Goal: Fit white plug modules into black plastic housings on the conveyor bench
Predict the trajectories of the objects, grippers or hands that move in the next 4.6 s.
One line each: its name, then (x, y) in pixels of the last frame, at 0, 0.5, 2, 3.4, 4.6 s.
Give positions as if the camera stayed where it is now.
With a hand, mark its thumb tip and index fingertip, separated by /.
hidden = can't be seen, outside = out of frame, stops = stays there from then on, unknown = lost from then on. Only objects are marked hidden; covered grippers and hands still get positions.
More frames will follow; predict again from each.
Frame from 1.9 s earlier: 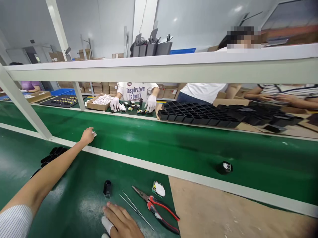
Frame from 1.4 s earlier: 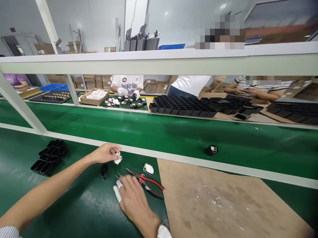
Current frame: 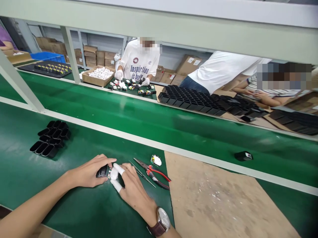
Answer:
white plug module: (114, 174) (114, 175) (121, 175) stops
black plastic housing: (103, 171) (102, 168) (112, 172) stops
left hand: (105, 176)/(117, 160) (106, 180)/(114, 154) (110, 175)/(119, 157) (113, 177)/(121, 159) (113, 177)/(120, 158)
right hand: (116, 178)/(113, 164) (119, 178)/(117, 167) (125, 181)/(124, 164) stops

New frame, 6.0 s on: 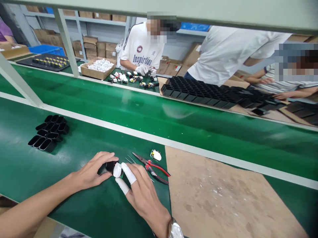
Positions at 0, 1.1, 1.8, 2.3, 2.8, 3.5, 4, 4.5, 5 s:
metal tweezers: (141, 169) (141, 169) (141, 169) (141, 169) (141, 169) (126, 166) (123, 171) (122, 171) (125, 170)
left hand: (110, 170)/(115, 154) (110, 170)/(113, 150) (112, 175)/(116, 153) (111, 176)/(116, 154) (109, 173)/(116, 152) (110, 171)/(116, 152) (112, 174)/(117, 153) (112, 175)/(118, 154) (113, 175)/(118, 170)
right hand: (125, 179)/(122, 164) (124, 176)/(121, 161) (123, 177)/(119, 168) (118, 178)/(114, 173) (123, 174)/(119, 165) (134, 173)/(127, 169) (131, 177)/(125, 182) (131, 176)/(127, 183) (135, 175)/(128, 173)

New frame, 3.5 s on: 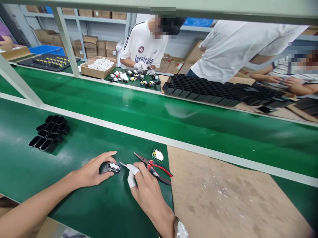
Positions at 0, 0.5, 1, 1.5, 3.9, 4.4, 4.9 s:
white plug module: (114, 167) (109, 170) (108, 172) (111, 172) hidden hidden hidden
black plastic housing: (111, 168) (103, 170) (102, 171) (106, 172) hidden hidden (100, 175)
left hand: (111, 171)/(117, 152) (113, 175)/(118, 153) (113, 176)/(119, 154) (114, 176)/(120, 170) unknown
right hand: (136, 173)/(128, 170) (132, 178)/(126, 182) (132, 177)/(128, 184) (137, 176)/(130, 173) unknown

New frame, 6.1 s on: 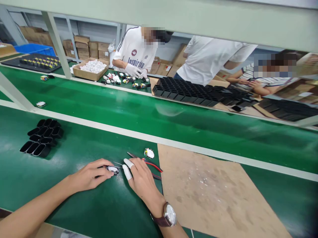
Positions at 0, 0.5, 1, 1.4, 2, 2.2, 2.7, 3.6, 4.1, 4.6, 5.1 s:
white plug module: (113, 170) (122, 146) (121, 113) (153, 123) stops
black plastic housing: (111, 171) (120, 147) (121, 115) (152, 126) stops
metal tweezers: (122, 166) (121, 168) (126, 168) (132, 162) (139, 171) stops
white plug module: (41, 104) (41, 104) (41, 104) (41, 104) (71, 109) (89, 112) (110, 161) (110, 169) (112, 166) (114, 166) (115, 164)
black plastic housing: hidden hidden hidden hidden hidden hidden hidden (104, 159) (103, 166) stops
left hand: (108, 176)/(113, 177) (106, 138)/(106, 129) (109, 115)/(105, 106) (96, 129)/(96, 131) (80, 101)/(77, 98) (93, 116)/(91, 108) (79, 148)/(80, 135) (104, 158)/(105, 157) (107, 170)/(114, 149) (109, 170)/(114, 151) (108, 177)/(112, 148)
right hand: (127, 166)/(124, 160) (127, 170)/(122, 165) (125, 170)/(123, 170) (136, 167)/(128, 163) (136, 160)/(135, 153) (139, 155)/(144, 148) (124, 169)/(121, 163) (121, 174)/(110, 167) (123, 178)/(114, 171) (118, 173)/(115, 160) (117, 173)/(116, 159)

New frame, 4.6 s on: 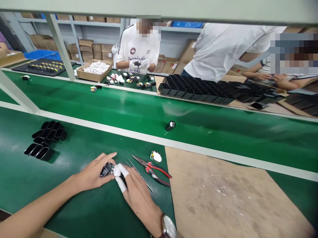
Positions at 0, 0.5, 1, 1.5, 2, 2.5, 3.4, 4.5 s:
metal tweezers: (140, 176) (140, 176) (140, 176) (140, 176) (140, 176) (140, 176) (132, 169) (126, 175)
white plug module: (116, 171) (117, 169) (118, 169) (120, 174) (120, 175) (121, 176) (112, 168) (115, 174)
black plastic housing: (106, 170) (105, 170) (108, 167) (111, 169) (111, 170) (113, 173) (108, 170) (108, 175)
left hand: (112, 175)/(117, 154) (110, 182)/(114, 151) (108, 173)/(112, 150) (110, 172)/(114, 153) (109, 172)/(115, 153) (111, 175)/(118, 158) (111, 176)/(115, 157) (112, 179)/(119, 161)
right hand: (122, 179)/(118, 164) (121, 179)/(119, 163) (124, 175)/(121, 163) (126, 180)/(121, 167) (125, 180)/(125, 162) (125, 181)/(123, 163) (135, 174)/(133, 164) (132, 181)/(128, 188)

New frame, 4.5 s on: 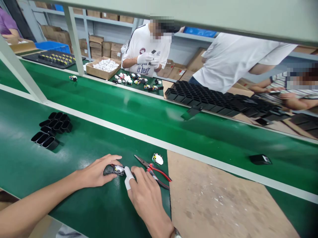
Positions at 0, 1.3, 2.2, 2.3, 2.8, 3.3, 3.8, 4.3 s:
metal tweezers: (129, 172) (141, 174) stops
white plug module: (119, 170) (123, 166) (131, 171) (133, 172) (140, 176) (125, 114) (148, 121) (148, 121)
black plastic housing: (112, 170) (119, 167) (122, 167) (124, 169) (138, 179) (125, 117) (146, 123) (146, 123)
left hand: (114, 174)/(123, 158) (115, 176)/(120, 175) (111, 152)/(108, 154) (110, 149)/(108, 152) (112, 163)/(113, 163) (114, 115)/(112, 110) (115, 134)/(115, 134) (48, 133)/(39, 116)
right hand: (134, 178)/(130, 185) (127, 178)/(123, 172) (126, 177)/(122, 168) (124, 178)/(121, 169) (120, 181)/(119, 183) (116, 184)/(117, 185) (117, 185)/(118, 186) (122, 186)/(116, 188)

